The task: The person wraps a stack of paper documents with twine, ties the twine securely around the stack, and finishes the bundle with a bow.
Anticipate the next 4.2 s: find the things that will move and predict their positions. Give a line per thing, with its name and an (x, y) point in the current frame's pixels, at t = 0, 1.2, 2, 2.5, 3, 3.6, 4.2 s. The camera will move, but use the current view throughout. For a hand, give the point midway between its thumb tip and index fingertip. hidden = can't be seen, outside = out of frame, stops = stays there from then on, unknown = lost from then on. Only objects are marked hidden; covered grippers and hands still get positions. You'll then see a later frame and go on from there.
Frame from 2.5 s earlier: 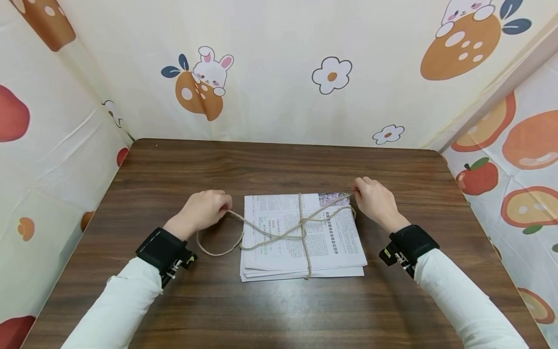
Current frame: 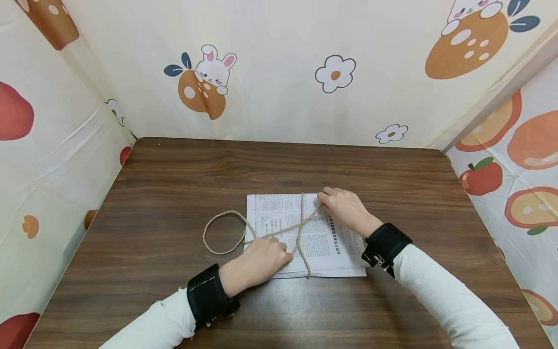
left hand: (282, 262) (276, 264) (296, 260) (293, 268) (287, 251) (286, 225) (302, 216)

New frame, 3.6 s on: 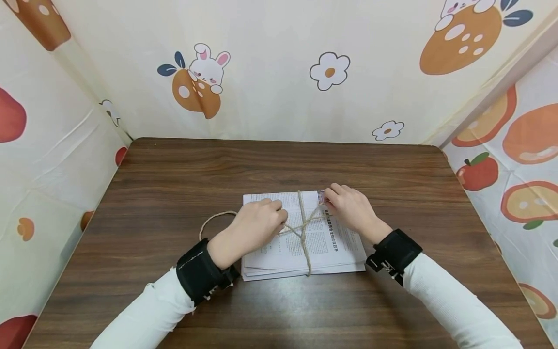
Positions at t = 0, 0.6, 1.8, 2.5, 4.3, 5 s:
left hand: (282, 223) (297, 215) (307, 216) (310, 216) (268, 224) (281, 171)
right hand: (328, 201) (329, 203) (321, 214) (323, 215) unknown

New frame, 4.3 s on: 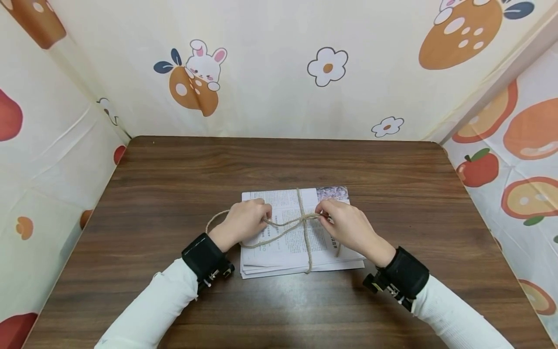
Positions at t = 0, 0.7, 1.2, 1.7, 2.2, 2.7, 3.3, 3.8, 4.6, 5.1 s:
tan jute twine: (304, 219) (305, 220) (305, 220) (304, 221) (309, 219) (315, 218) stops
left hand: (266, 222) (279, 169) (314, 174) (304, 200) (306, 214) (310, 217) (310, 218) (316, 213) (316, 210) (311, 215)

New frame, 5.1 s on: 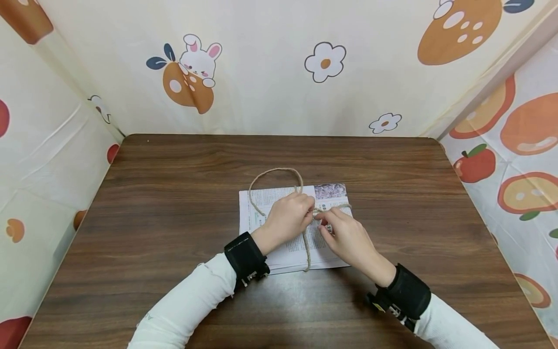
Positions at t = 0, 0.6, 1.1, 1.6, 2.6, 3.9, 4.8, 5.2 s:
tan jute twine: (314, 215) (313, 215) (311, 216) (310, 218) stops
left hand: (309, 213) (310, 213) (310, 215) (306, 213) (305, 229) (232, 248) (296, 239) (303, 234)
right hand: (319, 224) (318, 217) (319, 217) (319, 228) (319, 230) (322, 230) (310, 232) (312, 230)

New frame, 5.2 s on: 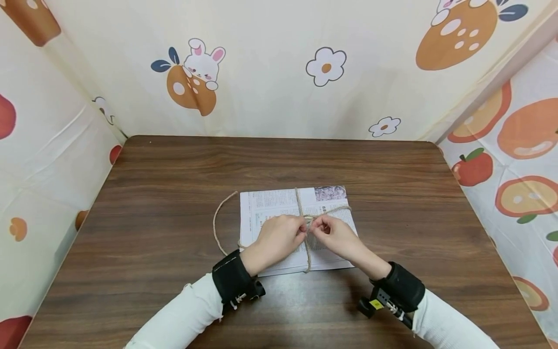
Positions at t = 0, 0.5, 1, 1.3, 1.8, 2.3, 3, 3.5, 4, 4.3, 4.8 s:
left hand: (304, 234) (302, 231) (300, 230) (297, 229) (282, 225) (271, 230) (258, 239) (255, 240) (262, 239) (269, 236) (276, 231)
right hand: (313, 231) (331, 217) (321, 222) (324, 220) (338, 204) (348, 200) (355, 202) (353, 205) (350, 209) (334, 211) (317, 221)

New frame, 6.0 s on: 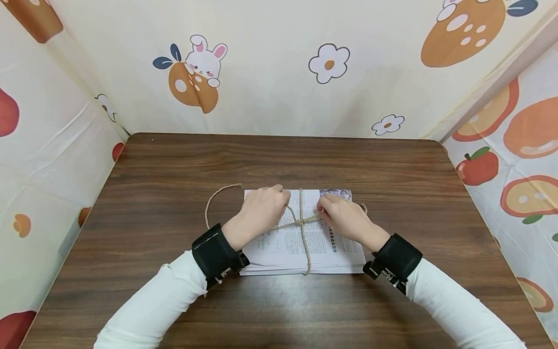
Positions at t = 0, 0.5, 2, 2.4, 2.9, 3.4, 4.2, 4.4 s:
left hand: (284, 205) (301, 216) (298, 224) (298, 222) (296, 219) (297, 202) (289, 193) (287, 194)
right hand: (322, 213) (326, 213) (297, 206) (305, 209) (306, 225) stops

